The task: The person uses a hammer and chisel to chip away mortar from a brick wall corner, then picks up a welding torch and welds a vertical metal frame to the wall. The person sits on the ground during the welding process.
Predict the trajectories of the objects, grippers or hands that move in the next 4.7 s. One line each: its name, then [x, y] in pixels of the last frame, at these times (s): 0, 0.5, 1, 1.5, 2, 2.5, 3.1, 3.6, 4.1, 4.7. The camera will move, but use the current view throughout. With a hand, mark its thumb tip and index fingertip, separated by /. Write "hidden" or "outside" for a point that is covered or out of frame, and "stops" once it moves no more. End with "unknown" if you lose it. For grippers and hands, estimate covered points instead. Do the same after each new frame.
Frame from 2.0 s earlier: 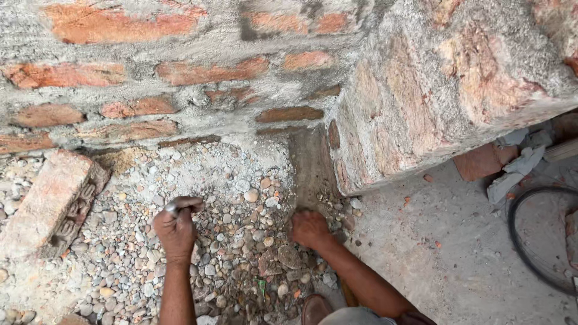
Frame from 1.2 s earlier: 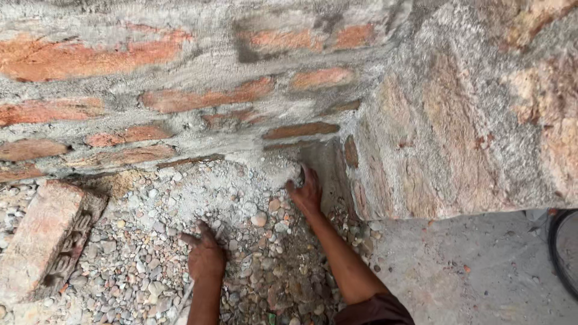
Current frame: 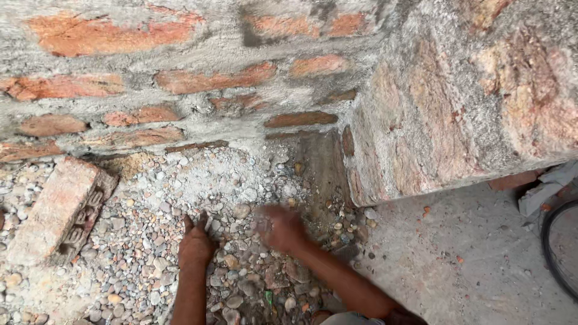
left hand: [221, 242]/[205, 211] [219, 243]/[204, 212] [219, 244]/[205, 210] [219, 240]/[213, 222] [196, 197]/[194, 168] outside unknown
right hand: [266, 221]/[265, 208] [279, 230]/[285, 210] [280, 188]/[298, 163] [270, 257]/[267, 256] [215, 200]/[191, 153] [29, 156]/[42, 147] unknown

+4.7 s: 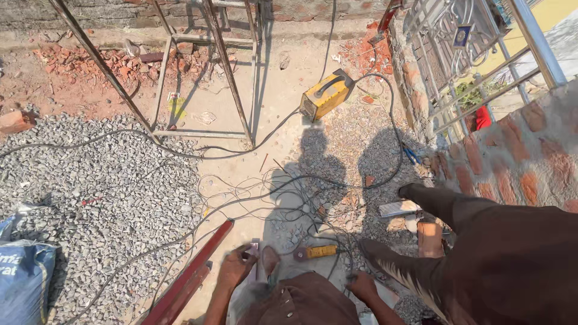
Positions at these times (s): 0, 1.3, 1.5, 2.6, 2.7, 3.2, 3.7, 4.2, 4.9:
pink welding electrode holder: hidden hidden hidden outside outside outside outside outside [384, 22]
black welding ground cable with metal tip: hidden hidden hidden hidden hidden [349, 9] [349, 9] [349, 9] [355, 64]
left hand: [255, 257]/[248, 247] outside outside outside outside outside outside outside [353, 54]/[352, 55]
right hand: [340, 281]/[346, 279] outside outside outside outside outside outside outside [375, 25]/[391, 21]

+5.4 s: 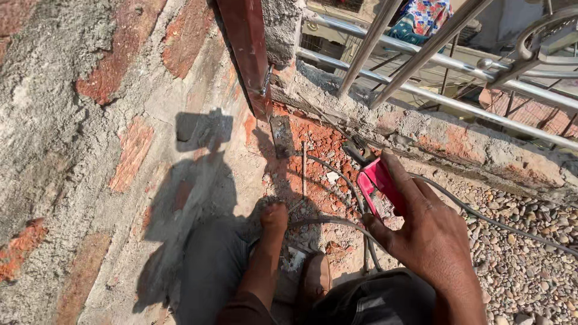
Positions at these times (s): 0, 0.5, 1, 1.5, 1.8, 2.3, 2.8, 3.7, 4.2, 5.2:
pink welding electrode holder: [377, 179] [369, 197] [367, 211] [350, 203] [348, 197] [315, 187] [308, 172] [298, 176] [282, 178] [306, 170]
short steel rod: [304, 167] [304, 167] [305, 169] [261, 138] [263, 129] [266, 129] stops
black welding ground cable with metal tip: [307, 222] [302, 221] [306, 217] [291, 215] [292, 217] [291, 215] [294, 215] [292, 216] [285, 219] [294, 215]
left hand: [271, 205]/[273, 207] [282, 208]/[279, 207] [289, 202]/[287, 199] [255, 176]/[263, 180] [260, 170]/[269, 175] [266, 171]/[273, 171] [264, 173]/[269, 173] [272, 176]/[274, 175] stops
right hand: [362, 225]/[389, 150] [348, 244]/[383, 163] [339, 260]/[386, 175] [330, 245]/[366, 167] [330, 236]/[358, 161] [299, 193]/[343, 171] [302, 180]/[323, 165] [285, 189]/[315, 165] [275, 201]/[296, 163] [292, 179]/[323, 163]

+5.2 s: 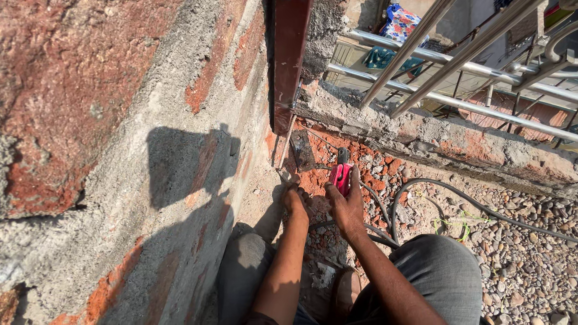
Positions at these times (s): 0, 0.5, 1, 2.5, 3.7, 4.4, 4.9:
pink welding electrode holder: [341, 177] [329, 178] [341, 181] [318, 179] [318, 177] [314, 177] [312, 178]
right hand: [329, 187]/[356, 170] [313, 188]/[347, 156] [332, 187]/[354, 172] [305, 201]/[333, 162] [304, 201]/[332, 164] [305, 203]/[328, 163] [306, 203]/[326, 163]

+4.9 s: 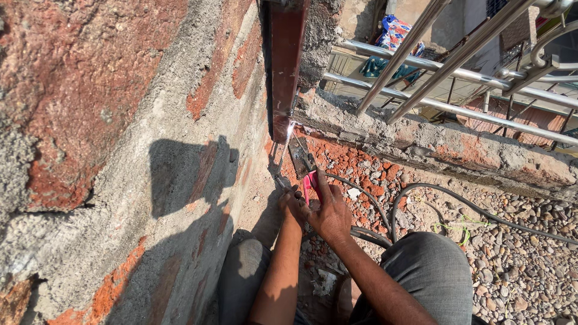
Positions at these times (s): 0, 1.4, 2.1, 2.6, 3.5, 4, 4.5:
pink welding electrode holder: [311, 183] [310, 182] [309, 186] [400, 200] [339, 224] [334, 216] [326, 195]
black welding ground cable with metal tip: [309, 235] [309, 235] [310, 237] [320, 229] [307, 232] [303, 236] [308, 234]
right hand: [305, 208]/[323, 168] [303, 208]/[323, 171] [301, 210]/[320, 170] [397, 200]/[411, 176] outside [335, 220]/[344, 211] [311, 215]/[343, 179]

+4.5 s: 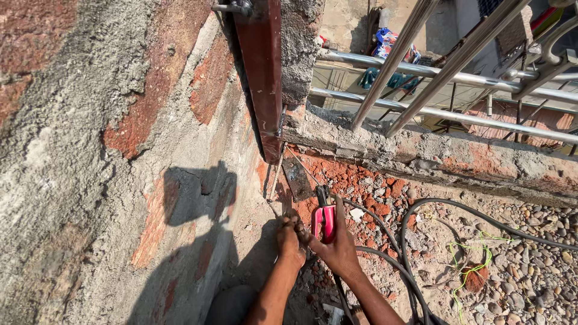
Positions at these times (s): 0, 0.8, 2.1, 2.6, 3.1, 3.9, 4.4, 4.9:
pink welding electrode holder: [325, 218] [307, 214] stops
black welding ground cable with metal tip: [310, 261] [279, 212] stops
right hand: [310, 243]/[343, 200] [294, 238]/[319, 190] stops

